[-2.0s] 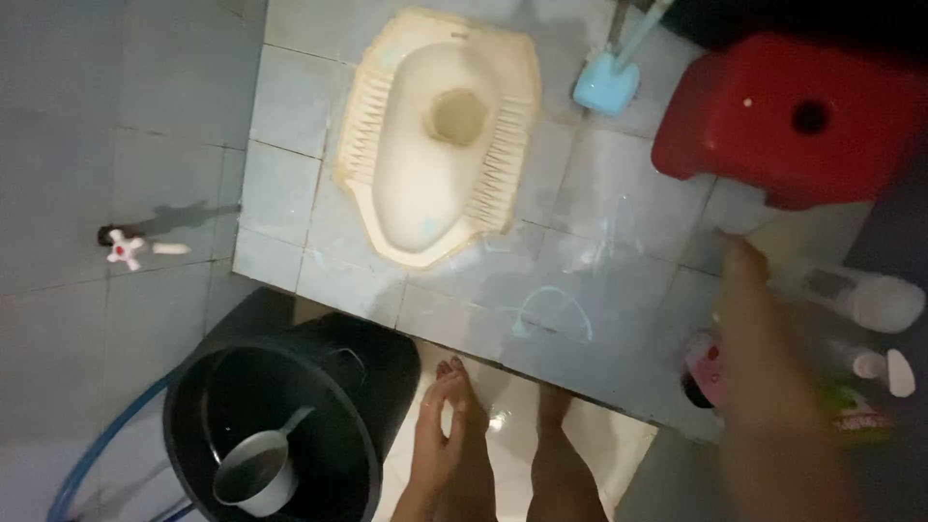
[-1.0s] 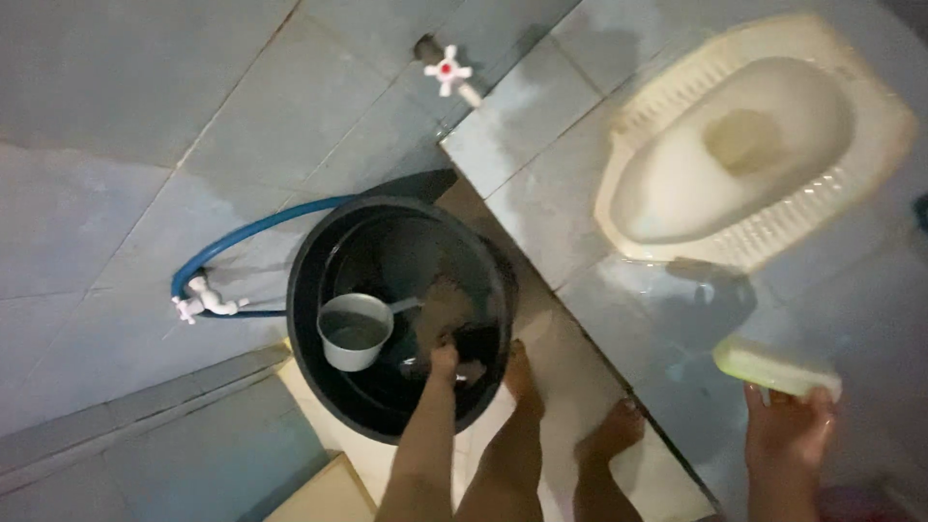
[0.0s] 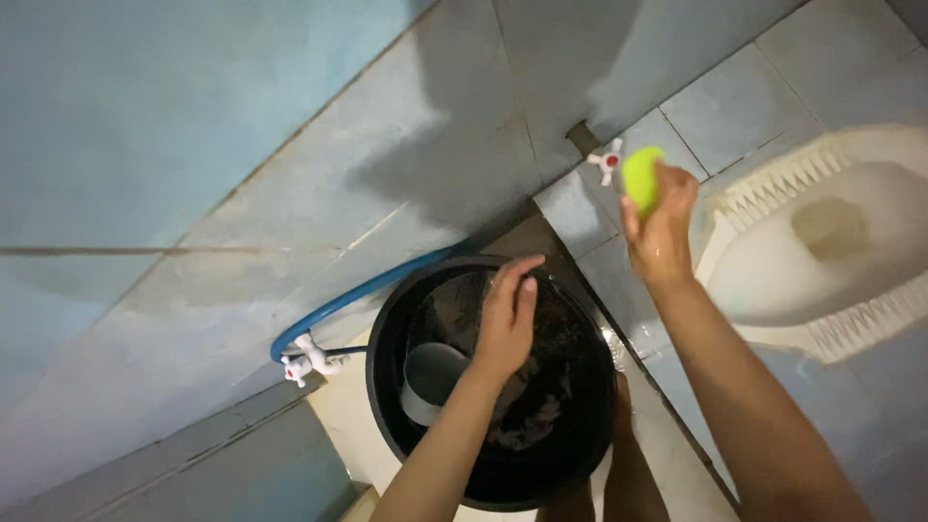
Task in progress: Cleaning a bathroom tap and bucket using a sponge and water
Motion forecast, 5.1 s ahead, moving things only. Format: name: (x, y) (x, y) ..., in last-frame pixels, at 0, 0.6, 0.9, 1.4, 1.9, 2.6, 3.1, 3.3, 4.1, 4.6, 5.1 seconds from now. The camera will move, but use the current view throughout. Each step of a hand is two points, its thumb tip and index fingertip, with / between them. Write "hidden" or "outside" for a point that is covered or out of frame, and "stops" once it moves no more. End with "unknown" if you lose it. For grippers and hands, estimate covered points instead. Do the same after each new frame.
lime green scrub brush: (642, 178) (636, 150) (627, 177) (612, 165) (573, 228) (584, 150) (584, 148) (559, 115) (599, 198) (602, 184) (612, 165)
left hand: (531, 283)/(543, 260) (511, 282)/(521, 264) (516, 280)/(525, 264) (519, 280)/(525, 266) (566, 237)/(581, 237) (570, 170)/(582, 131) (569, 168)/(583, 125) (563, 152)/(567, 106) (575, 232)/(595, 196) (560, 141)/(590, 125) (586, 135)/(600, 142)
right hand: (622, 203)/(650, 168) (645, 156)/(641, 133) (635, 163)/(636, 151) (595, 179)/(625, 164) (592, 223)/(576, 210) (610, 150)/(606, 145) (626, 185)/(622, 178) (631, 182)/(625, 172) (605, 188)/(598, 198) (589, 183)/(599, 184) (568, 169)/(635, 164)

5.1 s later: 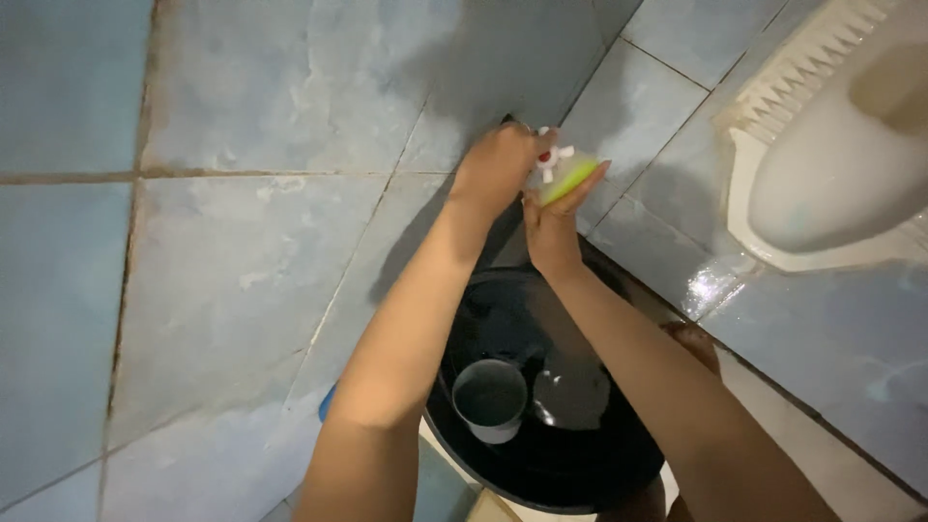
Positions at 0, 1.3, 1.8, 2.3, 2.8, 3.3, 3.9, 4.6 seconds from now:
lime green scrub brush: (567, 180) (575, 162) (573, 162) (567, 176) (563, 147) (559, 143) (571, 191) (548, 203)
right hand: (525, 190)/(596, 164) (549, 198)/(605, 135) (554, 195)/(603, 136) (549, 201)/(596, 144) (559, 176)/(577, 125) (555, 167)/(561, 123) (552, 215)/(584, 165) (564, 197)/(537, 202)

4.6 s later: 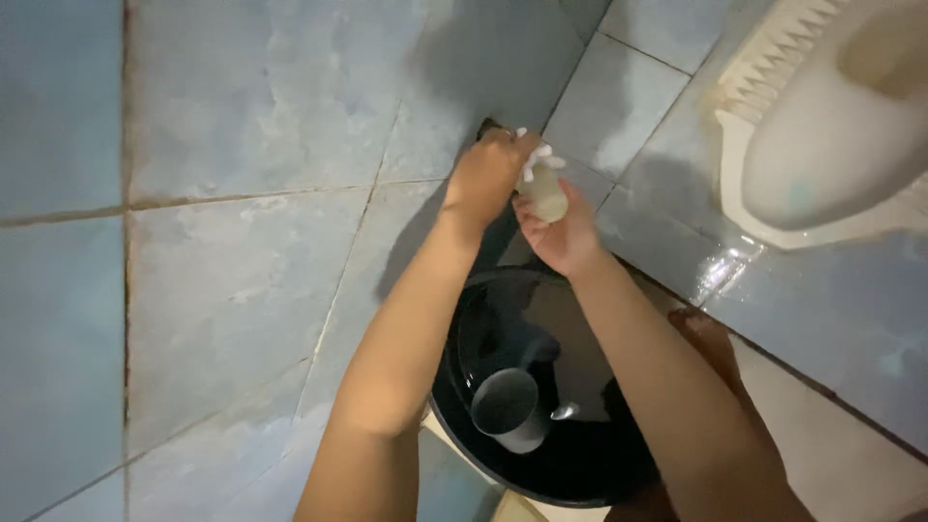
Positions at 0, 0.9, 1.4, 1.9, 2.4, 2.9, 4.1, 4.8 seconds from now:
lime green scrub brush: (542, 190) (645, 100) (655, 263) (642, 272) (557, 243) (508, 255) (500, 196) (519, 188)
left hand: (514, 150)/(525, 150) (505, 163)/(530, 143) (530, 340)/(537, 344) (520, 332)/(526, 334) (551, 259)/(529, 233) (510, 281)/(496, 241) (505, 210)/(519, 201) (524, 207)/(525, 203)
right hand: (558, 183)/(531, 190) (666, 94)/(642, 105) (673, 253)/(637, 264) (652, 269)/(638, 261) (581, 232)/(555, 229) (568, 230)/(566, 235) (600, 220)/(596, 187) (625, 221)/(619, 191)

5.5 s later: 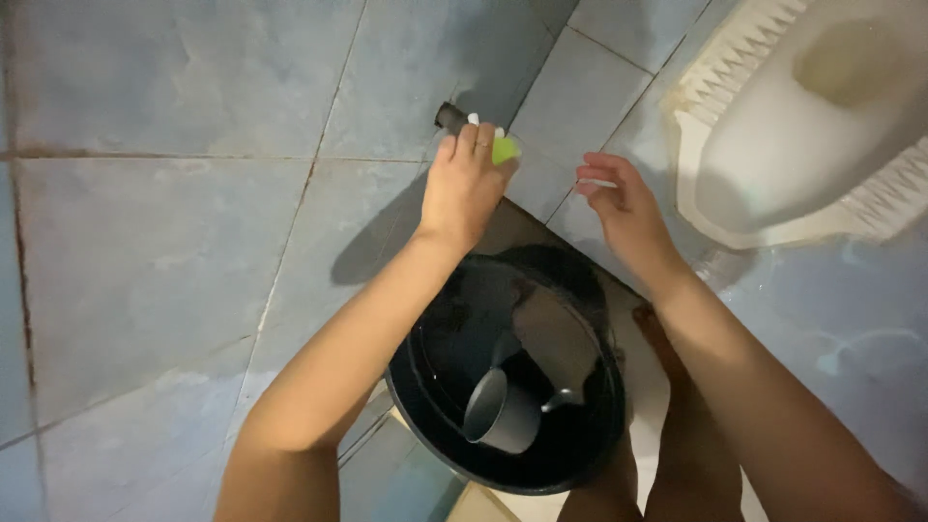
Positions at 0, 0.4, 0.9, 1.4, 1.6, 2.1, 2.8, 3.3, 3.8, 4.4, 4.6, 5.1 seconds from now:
lime green scrub brush: (499, 151) (502, 146) (450, 154) (451, 144) (457, 145) (554, 229) (533, 188) (525, 192) (530, 182) (535, 168) (534, 183) (539, 218)
left hand: (502, 168)/(507, 168) (500, 171)/(510, 161) (455, 184)/(440, 123) (476, 179)/(460, 136) (481, 180)/(467, 136) (557, 305)/(551, 239) (490, 132)/(498, 149) (503, 137)/(504, 151) (503, 134)/(502, 150) (498, 136)/(497, 150) (496, 137)/(494, 156) (492, 143)/(493, 165)
right hand: (591, 196)/(587, 159) (590, 200)/(586, 167) (530, 157)/(511, 139) (498, 154)/(496, 164) (498, 153)/(486, 144) (529, 224)/(546, 213) (523, 205)/(544, 164) (511, 210)/(546, 174) (515, 207)/(544, 166) (521, 193)/(551, 152) (523, 205)/(547, 161) (550, 199)/(535, 204)

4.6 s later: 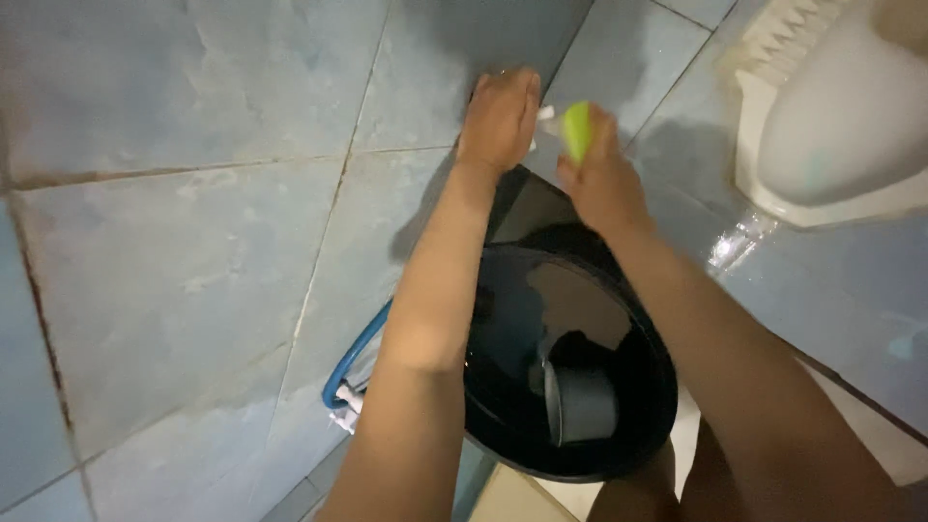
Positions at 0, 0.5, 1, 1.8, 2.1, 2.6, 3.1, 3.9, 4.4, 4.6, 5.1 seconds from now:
lime green scrub brush: (574, 132) (577, 172) (562, 167) (581, 136) (573, 130) (567, 137) (683, 236) (641, 418) (674, 479) (704, 487) outside
left hand: (534, 77)/(531, 101) (530, 84)/(530, 110) (523, 93)/(528, 110) (529, 88)/(525, 113) (528, 89)/(524, 114) (529, 90)/(526, 111) (510, 153)/(500, 136) (650, 440)/(628, 415) (669, 510)/(660, 466) (708, 514)/(690, 482) outside/(861, 423)
right hand: (561, 157)/(590, 106) (591, 149)/(573, 156) (568, 152)/(542, 145) (572, 140)/(594, 119) (566, 143)/(586, 115) (557, 161)/(577, 114) (673, 248)/(697, 224) (681, 395)/(671, 380) (850, 344)/(844, 345) (924, 357)/(905, 354) outside

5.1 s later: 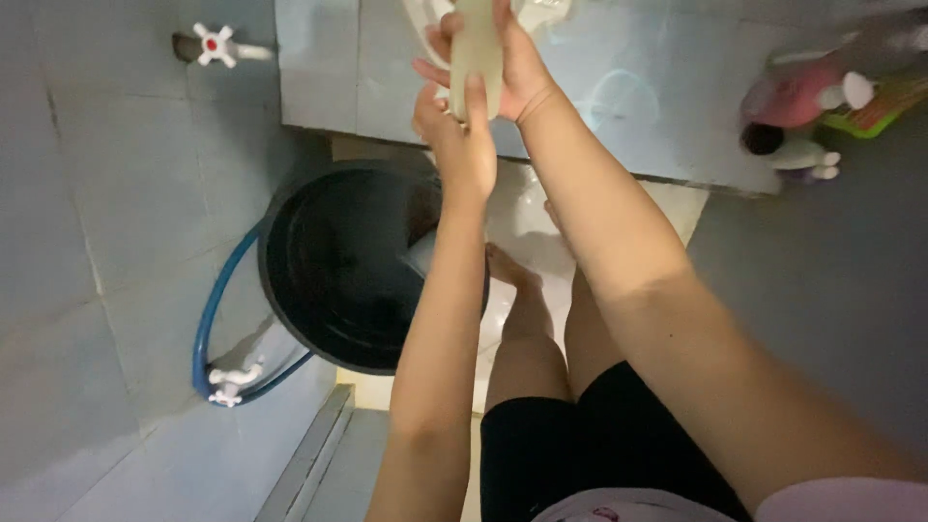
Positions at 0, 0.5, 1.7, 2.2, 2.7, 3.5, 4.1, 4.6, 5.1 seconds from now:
lime green scrub brush: (476, 61) (592, 4) (562, 178) (540, 210) (441, 395) outside outside outside outside
left hand: (471, 83)/(432, 84) (609, 378)/(632, 389) (580, 192)/(558, 186) (557, 242)/(525, 219) (461, 404)/(443, 390) outside/(329, 516) outside outside outside
right hand: outside/(463, 30) outside (605, 108)/(631, 100) (591, 140)/(584, 119) (462, 225)/(451, 219) outside outside outside (331, 448)/(332, 443)

